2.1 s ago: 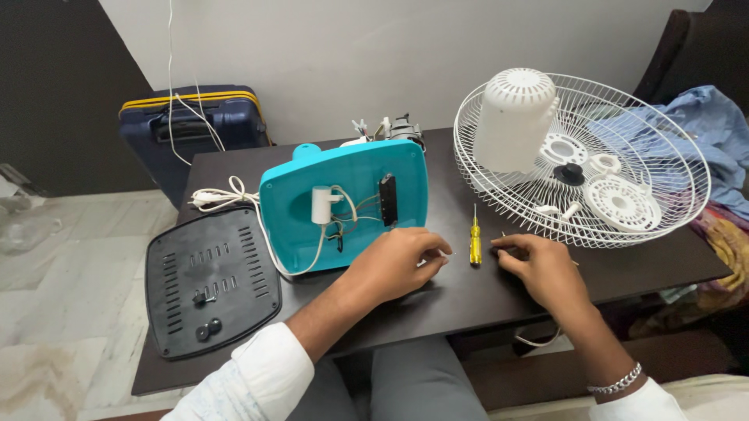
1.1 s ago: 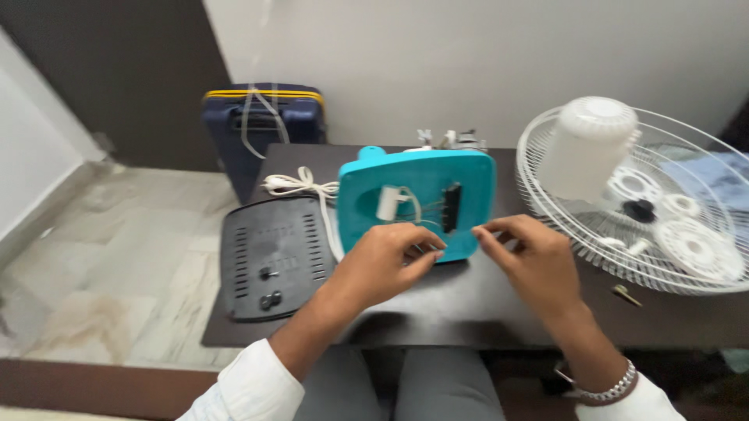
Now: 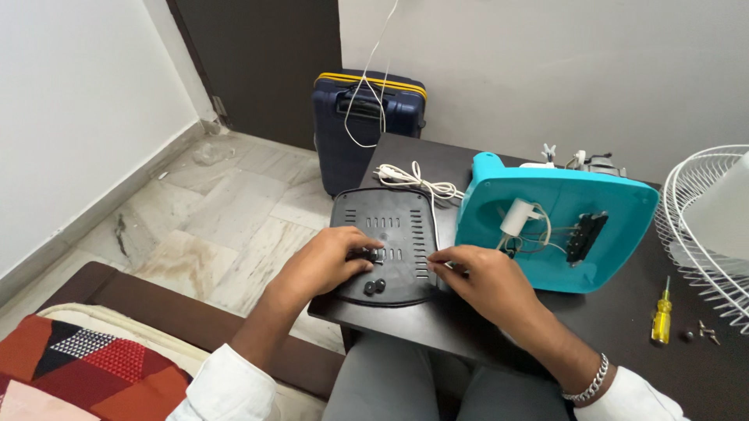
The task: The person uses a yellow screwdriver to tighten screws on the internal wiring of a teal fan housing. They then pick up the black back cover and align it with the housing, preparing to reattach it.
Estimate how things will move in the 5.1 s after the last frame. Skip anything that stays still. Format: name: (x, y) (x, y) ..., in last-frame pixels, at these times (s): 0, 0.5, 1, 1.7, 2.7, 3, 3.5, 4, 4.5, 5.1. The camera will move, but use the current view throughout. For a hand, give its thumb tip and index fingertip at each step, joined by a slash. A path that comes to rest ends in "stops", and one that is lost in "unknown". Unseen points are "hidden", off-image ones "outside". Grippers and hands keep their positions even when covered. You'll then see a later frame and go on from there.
small black rubber foot: (371, 255) (365, 249) (369, 244) (551, 270) (650, 307) (649, 315) (648, 323) (664, 324) (735, 342) (703, 347)
small metal screw: (379, 263) (381, 263) (388, 257) (549, 275) (641, 312) (644, 321) (640, 325) hidden hidden hidden
left hand: (371, 265)/(380, 245) (365, 254)/(369, 239) (373, 251)/(376, 238) (557, 280)/(569, 264) (673, 320)/(675, 303) (672, 328)/(678, 312) (667, 332)/(674, 320) (684, 338)/(690, 326) (689, 332)/(698, 319) (682, 329)/(689, 313)
right hand: (432, 270)/(432, 259) (391, 272)/(384, 260) (403, 265)/(394, 258) (575, 287)/(566, 276) (670, 325)/(666, 313) (674, 330)/(672, 319) (665, 332)/(680, 340) (675, 335)/(668, 314) outside (719, 362)/(726, 340)

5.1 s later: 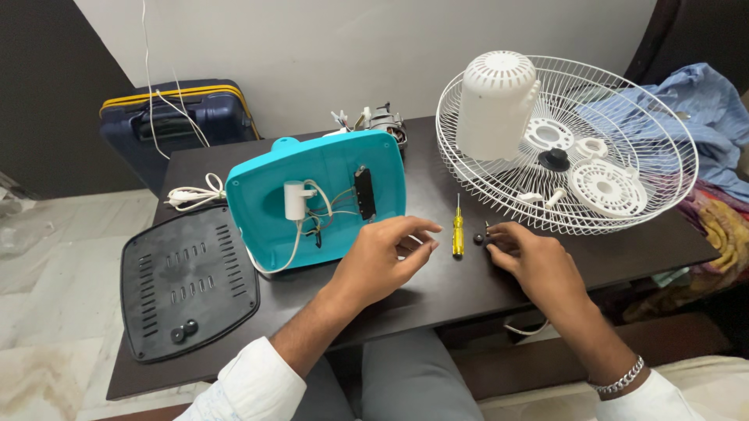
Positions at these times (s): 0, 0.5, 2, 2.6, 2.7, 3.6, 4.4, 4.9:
small black rubber foot: (190, 326) (190, 326) (178, 336) (206, 309) (225, 298) (508, 248) stops
small black rubber foot: (178, 334) (178, 334) (167, 346) (166, 335) (176, 328) (399, 288) (429, 282) (435, 271)
left hand: (434, 247)/(437, 230) (396, 248)/(398, 233) (165, 351)/(167, 332) (166, 345)/(158, 328) (173, 338)/(164, 324) (390, 298)/(391, 283) (420, 290)/(421, 278) (429, 281)/(428, 266)
right hand: (492, 252)/(493, 231) (463, 239)/(468, 228) (182, 336)/(182, 323) (208, 319)/(212, 304) (230, 307)/(230, 293) (514, 256)/(515, 244) (514, 257)/(518, 244) (528, 254)/(529, 242)

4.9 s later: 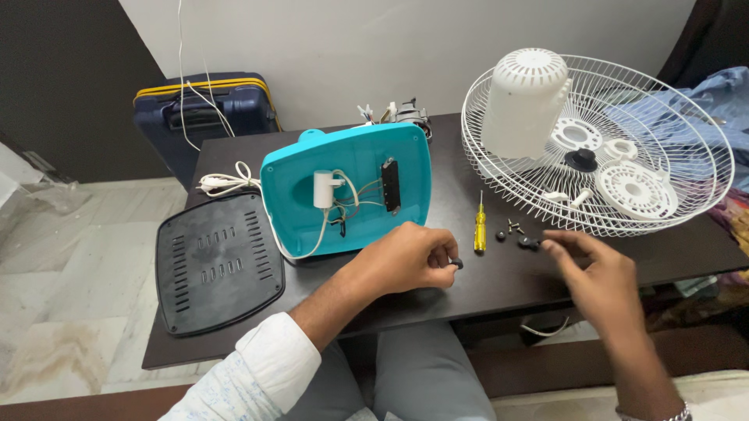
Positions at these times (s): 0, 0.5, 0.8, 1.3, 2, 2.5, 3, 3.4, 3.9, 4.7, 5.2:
black vented back cover: (220, 263) (220, 263) (220, 263) (220, 263) (220, 263) (220, 263) (220, 263) (211, 278) (143, 231) (430, 202) (443, 195)
white power cord: (242, 181) (242, 181) (242, 181) (242, 181) (242, 181) (242, 181) (242, 181) (242, 181) (242, 181) (242, 181) (235, 207)
small black rubber foot: (456, 263) (476, 251) (481, 248) (523, 240) (541, 244) stops
left hand: (450, 273)/(449, 258) (470, 260)/(468, 245) (471, 256)/(475, 242) (478, 257)/(481, 249) (471, 254)/(474, 246) (463, 246)/(465, 235) (226, 241)/(218, 225) (146, 302)/(148, 289) (91, 324)/(57, 340) (296, 290)/(273, 242) (240, 233)/(225, 229)
right hand: (550, 251)/(551, 240) (485, 259)/(476, 246) (492, 250)/(480, 243) (530, 248)/(525, 234) (548, 248)/(545, 235) (557, 242)/(560, 225) (439, 257)/(445, 251) (344, 272)/(351, 264) (350, 252)/(326, 253) (497, 207)/(495, 196) (514, 200)/(508, 186)

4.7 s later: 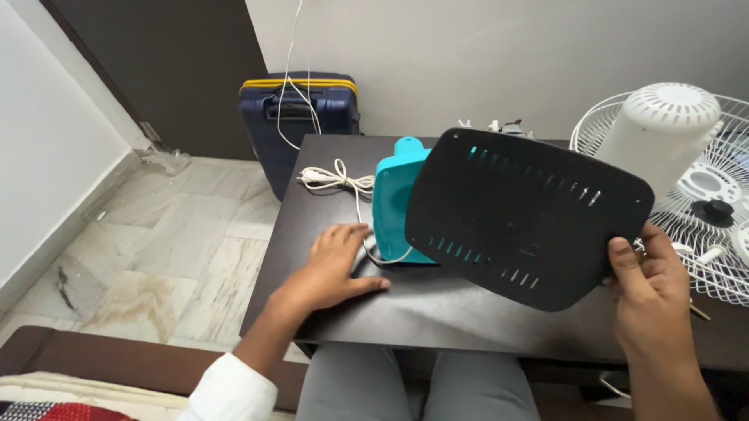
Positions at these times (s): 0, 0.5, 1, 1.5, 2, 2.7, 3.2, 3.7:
black vented back cover: (527, 219) (544, 214) (506, 215) (459, 209) (458, 205) (455, 197) (454, 201) (446, 212)
teal fan housing: (398, 205) (398, 205) (398, 205) (398, 205) (398, 205) (454, 136) (454, 142) (449, 153)
white power cord: (343, 180) (337, 190) (344, 164) stops
left hand: (385, 279)/(371, 229) (353, 214)/(338, 209) (350, 216)/(341, 212) (374, 225)/(368, 188) (382, 224)/(375, 186) (390, 198)/(377, 146) (383, 195)/(381, 152) (374, 199)/(366, 160)
right hand: (618, 236)/(614, 224) (642, 231)/(633, 216) (596, 210)/(585, 197) (536, 199)/(532, 186) (532, 192)/(543, 180) (531, 172)/(537, 156) (532, 168)/(544, 154) (537, 176)/(517, 171)

